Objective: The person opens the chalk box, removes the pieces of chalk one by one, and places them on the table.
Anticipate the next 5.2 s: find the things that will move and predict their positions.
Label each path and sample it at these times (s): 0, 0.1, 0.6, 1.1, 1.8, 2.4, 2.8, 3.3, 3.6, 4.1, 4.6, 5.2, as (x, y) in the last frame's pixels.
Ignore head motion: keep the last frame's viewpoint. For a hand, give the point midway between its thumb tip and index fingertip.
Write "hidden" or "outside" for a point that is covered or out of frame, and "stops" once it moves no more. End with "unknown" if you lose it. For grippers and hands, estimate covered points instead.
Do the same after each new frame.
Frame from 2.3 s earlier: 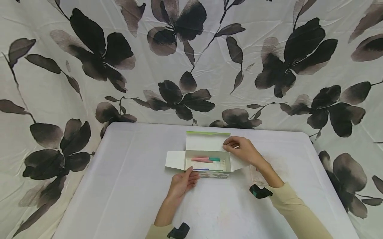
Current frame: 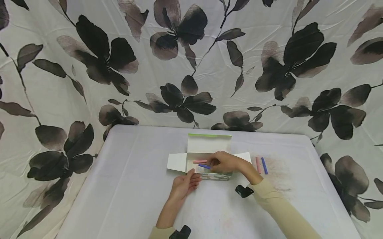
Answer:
dark blue chalk stick: (205, 167) (207, 164) (218, 155) (235, 146) (257, 146) (267, 155) (269, 164) (269, 165) stops
right hand: (203, 167) (205, 166) (216, 158) (230, 150) (252, 148) (261, 158) (264, 166) (264, 164) (262, 158) (254, 149) (234, 147) (214, 156)

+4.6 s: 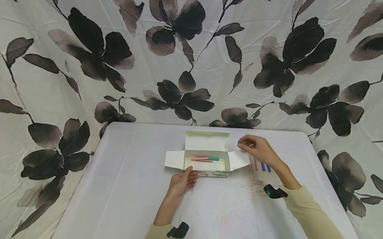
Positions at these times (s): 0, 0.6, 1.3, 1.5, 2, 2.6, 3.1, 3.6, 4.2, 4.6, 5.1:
green chalk stick: hidden hidden hidden hidden hidden (211, 165) (218, 152) (236, 148) (256, 147) (267, 152) (274, 160)
right hand: (232, 144) (212, 153) (198, 166) (198, 168) (198, 169) (202, 162) (212, 153) (229, 149) (250, 147) (260, 152) (266, 161)

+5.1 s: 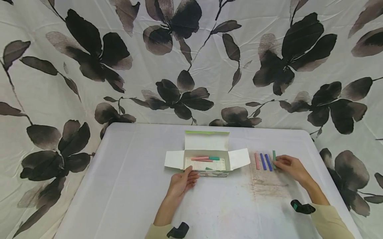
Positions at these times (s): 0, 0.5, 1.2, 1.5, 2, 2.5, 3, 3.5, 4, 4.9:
green chalk stick: (209, 169) (209, 169) (209, 169) (209, 169) (209, 169) (209, 169) (209, 169) hidden hidden (218, 155)
right hand: (267, 160) (268, 163) (265, 147) (255, 143) (233, 142) (214, 150) (202, 160) (197, 166) (204, 167) (208, 150)

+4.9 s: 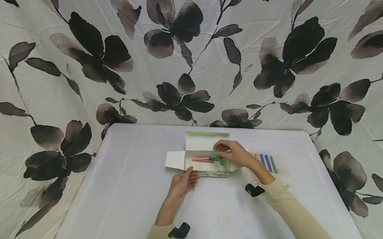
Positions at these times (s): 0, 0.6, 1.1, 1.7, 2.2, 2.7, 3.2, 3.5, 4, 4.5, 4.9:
green chalk stick: (218, 157) (234, 150) (249, 147) (267, 152) (277, 161) (278, 166) stops
right hand: (209, 151) (227, 142) (243, 140) (261, 145) (271, 153) (272, 158) (271, 158) (272, 154) (267, 148) (257, 144) (242, 142)

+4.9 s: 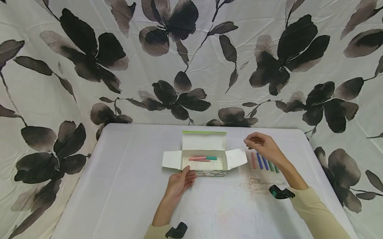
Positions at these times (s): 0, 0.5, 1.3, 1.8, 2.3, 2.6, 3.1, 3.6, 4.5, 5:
light blue chalk stick: hidden hidden hidden hidden hidden (199, 165) (212, 160) (227, 152) (254, 159) (256, 172)
right hand: (239, 140) (220, 145) (199, 160) (195, 167) (194, 169) (197, 165) (204, 158) (220, 150) (248, 158) (250, 170)

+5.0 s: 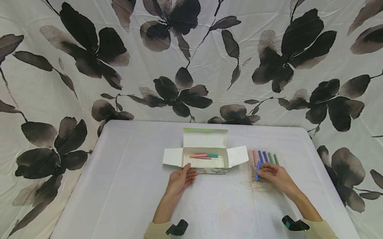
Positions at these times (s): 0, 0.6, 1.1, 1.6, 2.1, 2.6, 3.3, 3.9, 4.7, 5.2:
teal chalk stick: hidden hidden hidden hidden hidden hidden hidden hidden (207, 165) (218, 159)
right hand: (252, 168) (247, 174) (250, 163) (247, 149) (229, 145) (212, 148) (197, 161) (196, 167) (196, 163) (207, 152)

